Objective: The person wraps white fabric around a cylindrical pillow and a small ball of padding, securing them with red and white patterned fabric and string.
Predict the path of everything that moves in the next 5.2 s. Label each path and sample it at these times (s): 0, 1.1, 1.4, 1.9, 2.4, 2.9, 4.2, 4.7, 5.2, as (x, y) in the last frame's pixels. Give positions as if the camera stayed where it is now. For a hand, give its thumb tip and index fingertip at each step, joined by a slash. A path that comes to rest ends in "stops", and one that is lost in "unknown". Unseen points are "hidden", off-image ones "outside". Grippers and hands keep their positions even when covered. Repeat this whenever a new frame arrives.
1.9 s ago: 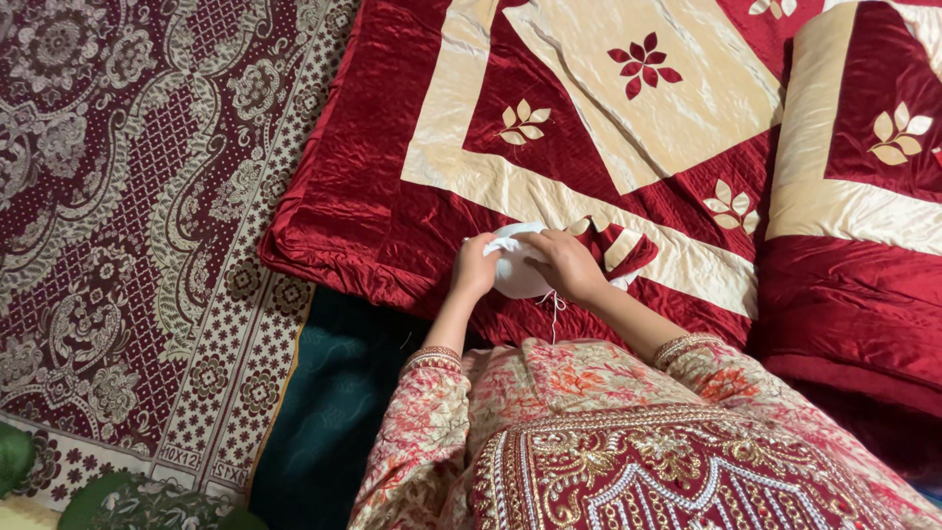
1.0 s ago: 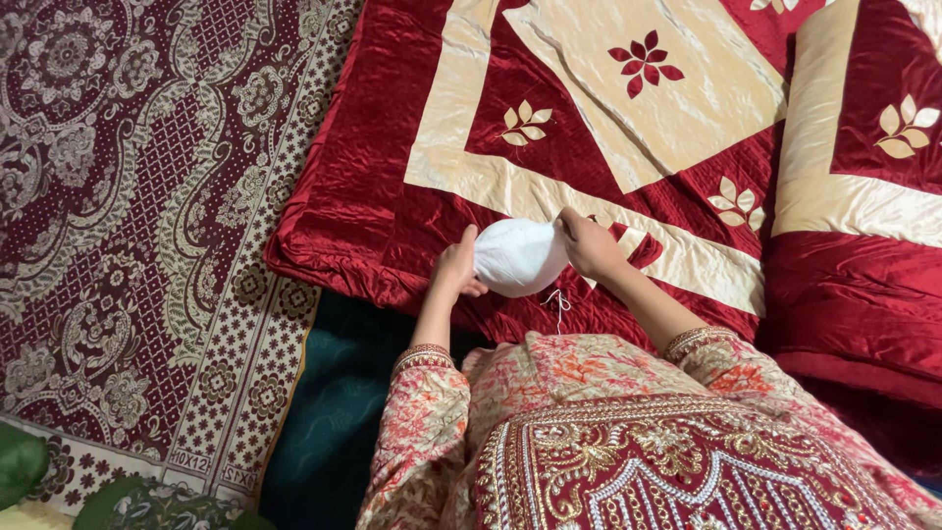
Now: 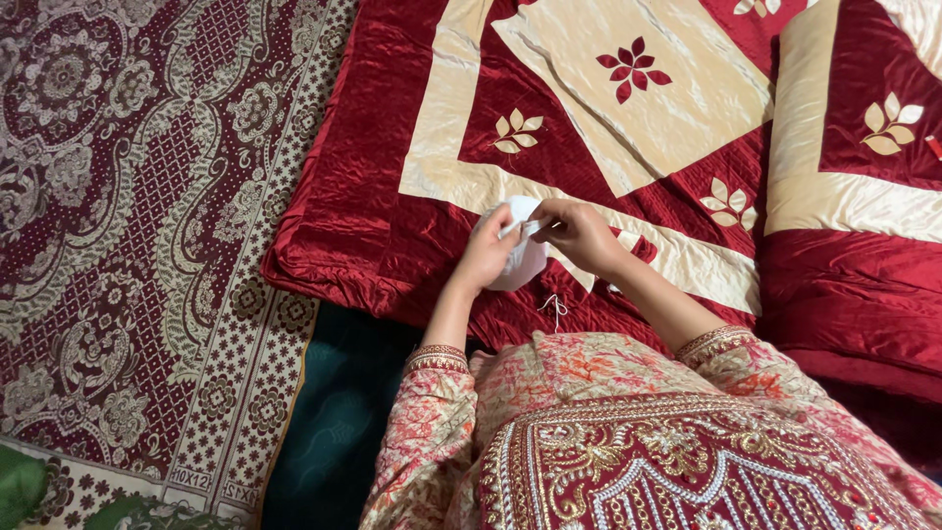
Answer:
white cylindrical bolster pillow: (521, 250) (518, 271) (526, 270) (535, 260) (526, 233) (516, 247) (549, 243) (548, 254) (542, 254)
left hand: (518, 224)/(509, 230) (521, 212)/(515, 214) (524, 227)/(513, 222) (519, 209)/(516, 198) (513, 190)/(507, 185) (493, 216)/(484, 217) (533, 225)/(531, 231) (523, 235)/(518, 244) (510, 236)/(507, 246)
right hand: (538, 238)/(532, 225) (526, 209)/(520, 196) (526, 206)/(521, 199) (524, 188)/(520, 181) (521, 205)/(525, 175) (508, 220)/(503, 197) (558, 231)/(572, 230) (564, 243)/(562, 252) (559, 251)/(558, 256)

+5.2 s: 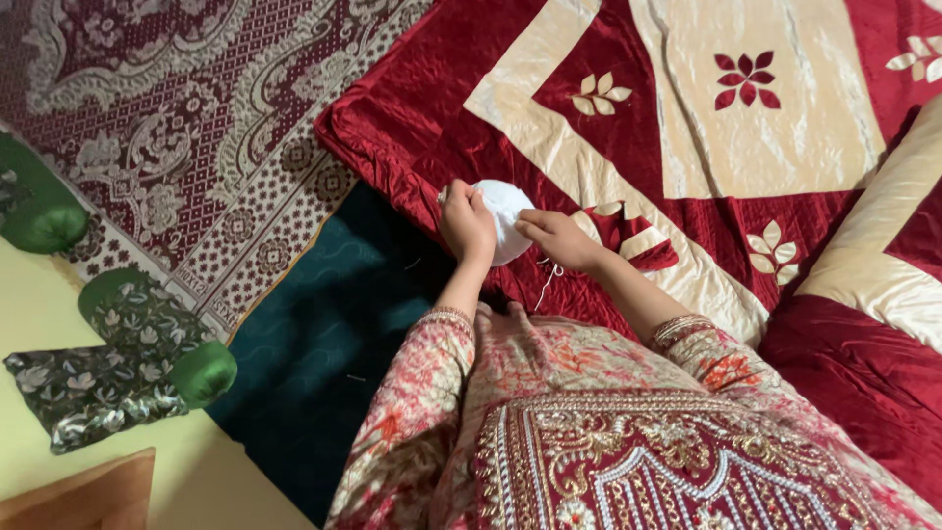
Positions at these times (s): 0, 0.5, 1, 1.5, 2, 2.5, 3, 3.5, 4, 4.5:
white cylindrical bolster pillow: (503, 221) (503, 230) (507, 233) (502, 226) (502, 225) (508, 223) (518, 227) (529, 226) (544, 219) (539, 211)
left hand: (482, 191)/(474, 199) (468, 205)/(461, 209) (499, 205)/(485, 209) (484, 178)/(489, 196) (479, 181)/(475, 193) (486, 180)/(477, 193) (515, 193)/(506, 197) (531, 192)/(526, 200) (543, 202)/(545, 212) (530, 190)/(531, 193)
right hand: (519, 224)/(519, 231) (530, 237)/(529, 251) (513, 245)/(538, 255) (523, 209)/(537, 237) (521, 217)/(532, 242) (532, 219)/(531, 236) (552, 219)/(550, 230) (533, 229)/(532, 214) (552, 208)/(560, 209) (529, 253)/(561, 176)

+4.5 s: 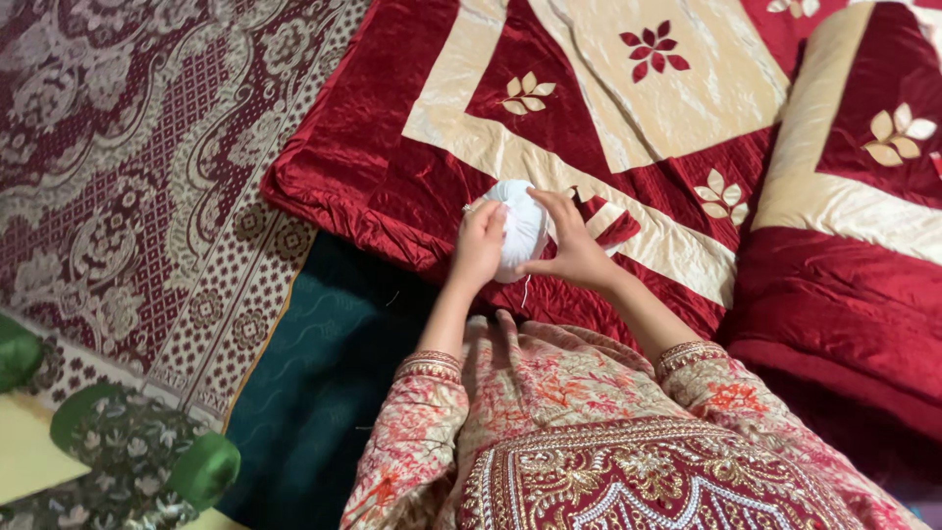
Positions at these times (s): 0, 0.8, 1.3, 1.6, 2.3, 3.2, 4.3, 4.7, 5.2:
white cylindrical bolster pillow: (518, 230) (593, 298) (645, 298) (699, 343) outside outside outside outside outside
left hand: (504, 210)/(506, 213) (585, 370)/(578, 271) (708, 383)/(692, 341) (821, 452)/(786, 393) outside outside outside outside outside
right hand: (519, 274)/(531, 191) (686, 321)/(719, 310) (698, 442)/(736, 413) outside/(852, 529) outside outside outside outside outside

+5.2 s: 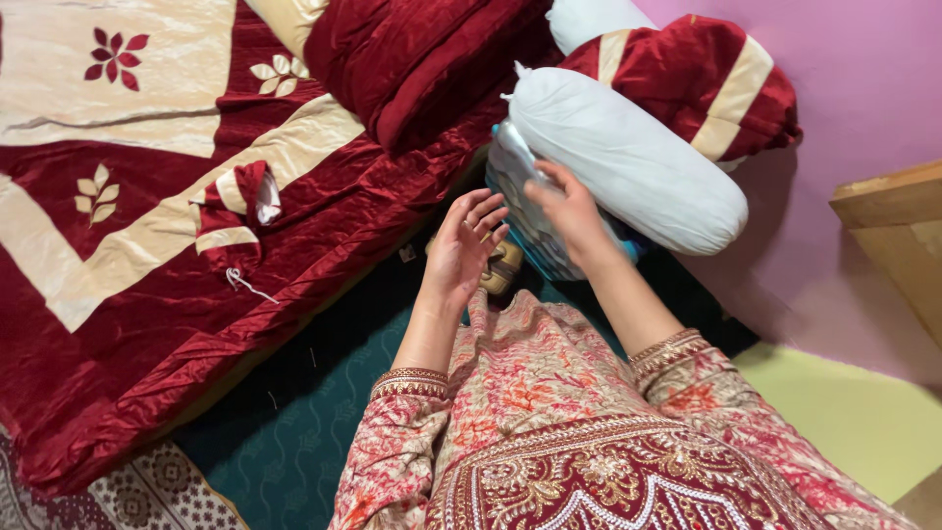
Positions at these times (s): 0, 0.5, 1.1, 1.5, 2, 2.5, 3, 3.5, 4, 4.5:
red and cream drawstring bolster cover: (233, 215) (233, 215) (233, 215) (233, 215) (233, 215) (274, 259) (256, 271) (257, 265) (274, 240) (271, 220)
left hand: (461, 200)/(483, 193) (375, 235)/(395, 223) (251, 328)/(263, 316) (161, 389)/(172, 377) (155, 418)/(166, 405) (185, 416)/(194, 403) (192, 396)/(203, 385) (227, 313)/(227, 317) (224, 270)/(225, 268) (183, 245)/(188, 256)
right hand: (530, 187)/(534, 165) (476, 177)/(445, 180) (332, 249)/(308, 257) (263, 235)/(245, 245) (264, 303)/(260, 302) (275, 322)/(274, 321) (264, 309)/(257, 308) (230, 297)/(228, 298) (245, 232)/(246, 234) (229, 241)/(218, 234)

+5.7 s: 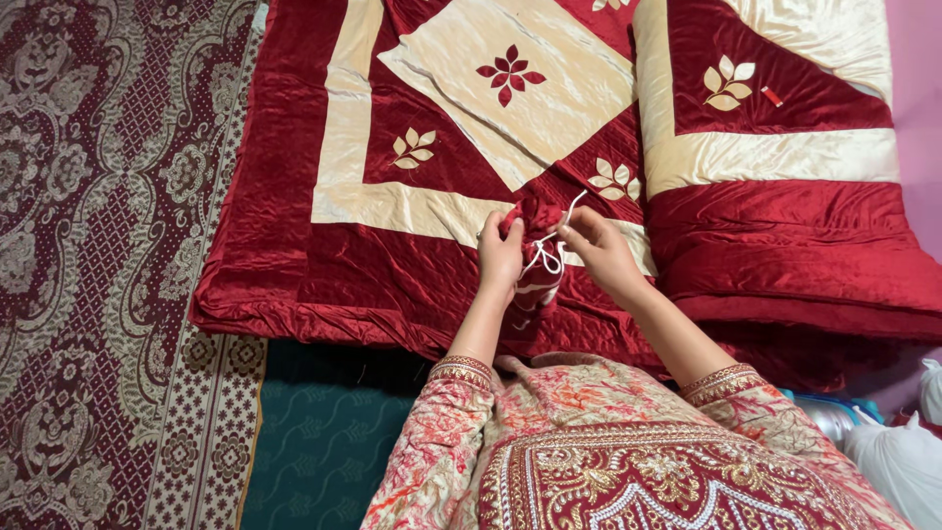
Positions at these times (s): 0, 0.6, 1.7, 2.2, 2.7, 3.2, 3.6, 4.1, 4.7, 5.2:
red and cream drawstring bolster cover: (536, 250) (513, 246) (515, 240) (517, 238) (541, 258) (535, 263) (535, 272) (526, 267) (558, 293) (616, 333)
left hand: (521, 221)/(521, 224) (496, 221)/(489, 230) (497, 215)/(493, 223) (496, 216)/(492, 224) (528, 229)/(522, 230) (511, 233)/(505, 239) (512, 234)/(509, 238) (505, 232)/(503, 242) (531, 264)/(534, 266) (595, 300)/(602, 293)
right hand: (562, 229)/(557, 227) (643, 191)/(638, 195) (559, 236)/(564, 239) (569, 224)/(579, 227) (558, 246)/(559, 235) (561, 252)/(562, 243) (578, 231)/(579, 235) (541, 270)/(561, 260) (598, 293)/(589, 286) (663, 315)/(644, 304)

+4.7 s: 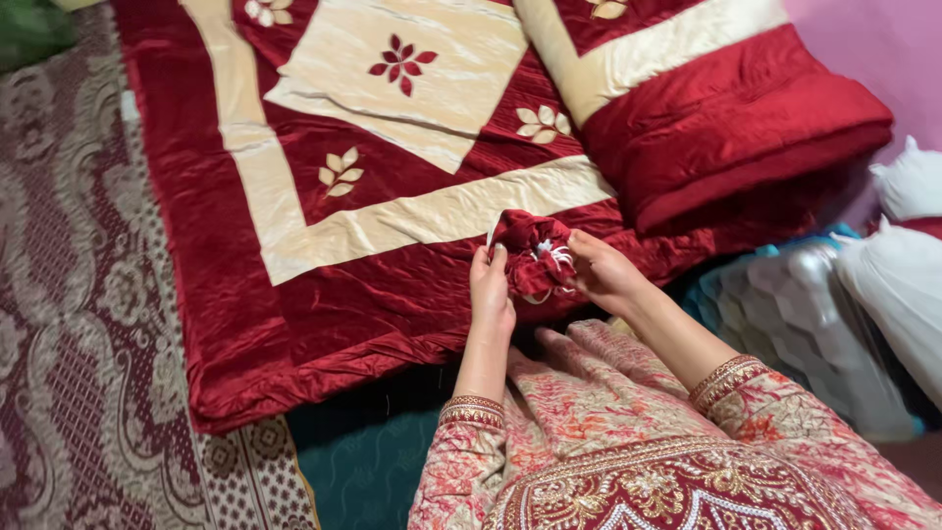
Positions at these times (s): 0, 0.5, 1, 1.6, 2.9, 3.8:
red and cream drawstring bolster cover: (536, 256) (603, 267) (704, 257) (862, 231) outside outside
left hand: (500, 244)/(504, 244) (572, 248)/(575, 239) (761, 253)/(753, 256) (752, 210)/(777, 232) (724, 240)/(734, 233) (557, 248)/(566, 240)
right hand: (571, 242)/(561, 239) (637, 235)/(617, 233) (769, 302)/(808, 245) outside/(927, 223) (876, 239)/(845, 234) (752, 213)/(737, 205)

